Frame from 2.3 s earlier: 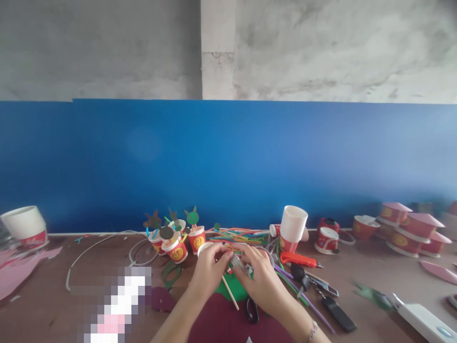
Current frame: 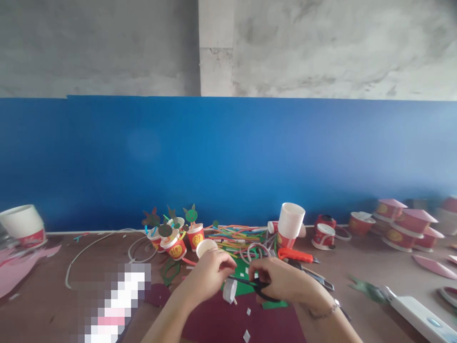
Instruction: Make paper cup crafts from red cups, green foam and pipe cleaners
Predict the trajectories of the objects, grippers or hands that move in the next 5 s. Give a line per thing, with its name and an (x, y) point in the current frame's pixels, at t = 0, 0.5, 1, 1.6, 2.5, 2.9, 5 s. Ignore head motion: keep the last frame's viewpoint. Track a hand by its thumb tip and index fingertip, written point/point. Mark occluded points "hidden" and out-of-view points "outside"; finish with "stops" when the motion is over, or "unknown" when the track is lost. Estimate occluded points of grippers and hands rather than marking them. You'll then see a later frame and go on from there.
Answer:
bunch of red, pink and white straws: (189, 262) (190, 262) (187, 262) (188, 259) (186, 261) (185, 262) (219, 260)
small white tape roll: (230, 291) (231, 286) (228, 292) (226, 281) (229, 283) (227, 287) hidden
left hand: (233, 269)/(238, 272) (233, 272)/(239, 275) (233, 266)/(236, 268) (232, 265)/(236, 266) (232, 264)/(235, 266) (232, 263)/(235, 265) (212, 231)/(209, 233)
right hand: (263, 296)/(253, 285) (264, 299)/(255, 282) (263, 300)/(254, 284) (258, 297)/(250, 277) (257, 294)/(245, 277) (255, 301)/(248, 283) unknown

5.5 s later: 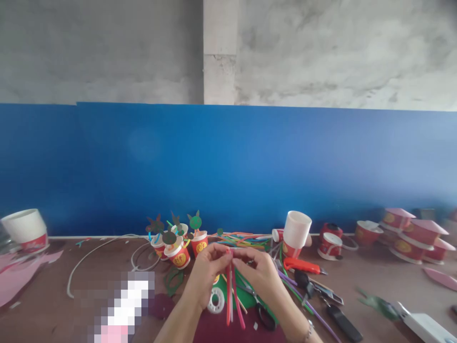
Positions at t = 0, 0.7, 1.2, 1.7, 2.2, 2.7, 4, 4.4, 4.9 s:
red paper cup with gold emblem: (215, 276) (215, 276) (215, 276) (215, 276) (215, 276) (215, 276) (215, 276) (215, 276) (217, 267)
bunch of red, pink and white straws: (232, 286) (235, 279) (237, 272) (240, 276) (239, 262) (227, 256) (233, 274) (236, 273) (255, 241)
left hand: (234, 253)/(228, 253) (248, 266)/(236, 268) (247, 269)/(243, 273) (243, 267)/(245, 258) (237, 250)/(241, 253) (235, 251)/(237, 254) (244, 284)/(238, 304) (244, 289)/(237, 308) (215, 270)/(209, 237)
right hand: (236, 258)/(230, 254) (237, 252)/(240, 261) (238, 249)/(244, 261) (242, 248)/(238, 252) (237, 254)/(232, 255) (239, 274)/(230, 263) (233, 272)/(236, 281) (236, 274)/(241, 284) (253, 242)/(249, 244)

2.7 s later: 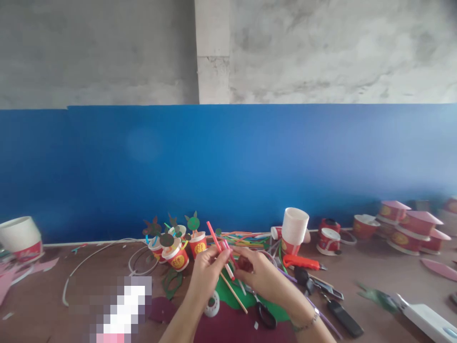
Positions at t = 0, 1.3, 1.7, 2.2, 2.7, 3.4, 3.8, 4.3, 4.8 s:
red paper cup with gold emblem: (207, 259) (207, 259) (207, 259) (214, 266) (236, 286) (229, 261) stops
bunch of red, pink and white straws: (224, 255) (231, 273) (234, 271) (252, 238) (251, 237) (258, 247) (246, 252) stops
left hand: (232, 250)/(235, 253) (242, 283)/(237, 303) (242, 287)/(235, 307) (214, 270)/(207, 237) (234, 305)/(231, 251) (229, 262)/(220, 247) (233, 265)/(221, 245) (234, 265)/(224, 246) (235, 264)/(225, 246)
right hand: (237, 273)/(228, 262) (231, 271)/(234, 280) (233, 273)/(239, 282) (250, 239)/(246, 242) (249, 238)/(245, 242) (256, 249)/(248, 249) (244, 256)/(235, 253) (244, 256)/(235, 254) (242, 258)/(234, 257)

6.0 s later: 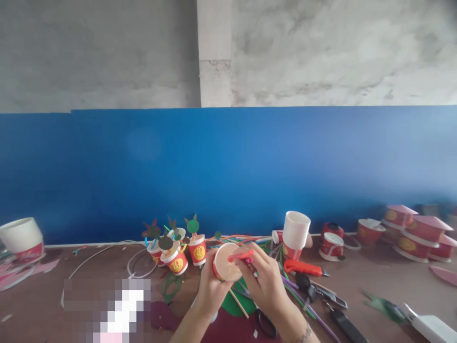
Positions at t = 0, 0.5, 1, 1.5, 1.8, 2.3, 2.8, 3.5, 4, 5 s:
red paper cup with gold emblem: (227, 263) (226, 265) (232, 268) (237, 272) (238, 274) (235, 273) (234, 275) (235, 277) (235, 274) (234, 270)
bunch of red, pink and white straws: (241, 256) (234, 261) (242, 252) (252, 274) (252, 275) (250, 273) (245, 275) (246, 273) (248, 271) hidden
left hand: (237, 270)/(226, 249) (236, 272)/(225, 252) (241, 283)/(236, 259) (239, 289)/(239, 261) (240, 292)/(241, 261) (241, 292)/(242, 261) (255, 300)/(247, 262) (254, 301)/(248, 266) (245, 292)/(242, 264) (236, 282)/(236, 263)
right hand: (240, 259)/(234, 262) (235, 263)/(227, 265) (241, 254)/(237, 257) (250, 270)/(248, 282) (252, 273)/(244, 281) (247, 271)/(243, 283) (240, 269)/(239, 282) (241, 269)/(239, 283) (239, 269)/(233, 275) (239, 274)/(234, 282)

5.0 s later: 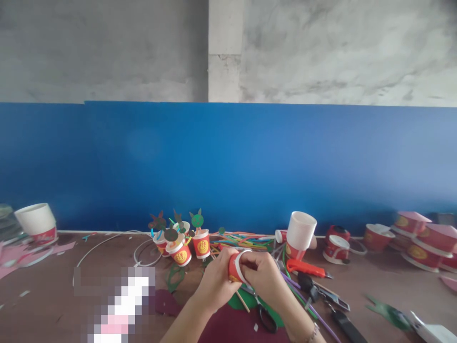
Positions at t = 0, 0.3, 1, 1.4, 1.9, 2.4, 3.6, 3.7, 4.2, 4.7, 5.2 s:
bunch of red, pink and white straws: hidden hidden (250, 264) (249, 263) hidden hidden hidden hidden (226, 265) (234, 283) (236, 264)
left hand: (238, 277)/(239, 259) (236, 273)/(237, 259) (238, 277)/(238, 257) (238, 276)/(238, 258) (237, 274)/(235, 259) (227, 265)/(230, 255) (233, 275)/(228, 252) (234, 277)/(230, 258) unknown
right hand: (243, 269)/(238, 277) (244, 265)/(239, 274) (244, 267)/(235, 272) (243, 263)/(234, 267) (237, 261)/(236, 257) (237, 259)/(231, 258) (241, 255)/(236, 262) (240, 255)/(235, 266) (236, 267)/(229, 270) (242, 249)/(239, 248) (235, 257)/(233, 260)

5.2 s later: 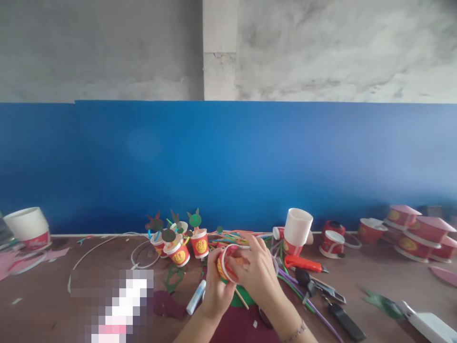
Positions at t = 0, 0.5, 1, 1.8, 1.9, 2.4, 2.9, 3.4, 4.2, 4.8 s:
red paper cup with gold emblem: (229, 264) (227, 262) (233, 266) (235, 273) (233, 271) (233, 270) (231, 270) (232, 269) (233, 268) (230, 264)
bunch of red, pink and white straws: (234, 262) (227, 256) (234, 270) (240, 283) (237, 277) (235, 279) (235, 277) (235, 274) (234, 272) (233, 269)
left hand: (234, 270)/(222, 250) (236, 274)/(224, 251) (241, 279)/(228, 252) (244, 286)/(235, 258) (242, 284)/(234, 256) (242, 282)/(234, 254) (235, 279)/(231, 256) (240, 280)/(235, 257) (238, 280)/(234, 256) (238, 276)/(228, 249)
right hand: (233, 255)/(231, 259) (233, 262)/(235, 273) (233, 250)/(228, 253) (240, 263)/(237, 277) (238, 258)/(232, 270) (236, 257)/(228, 263) (235, 258)/(229, 268) (237, 258)/(228, 263) (239, 256)/(232, 264) (236, 252)/(227, 253)

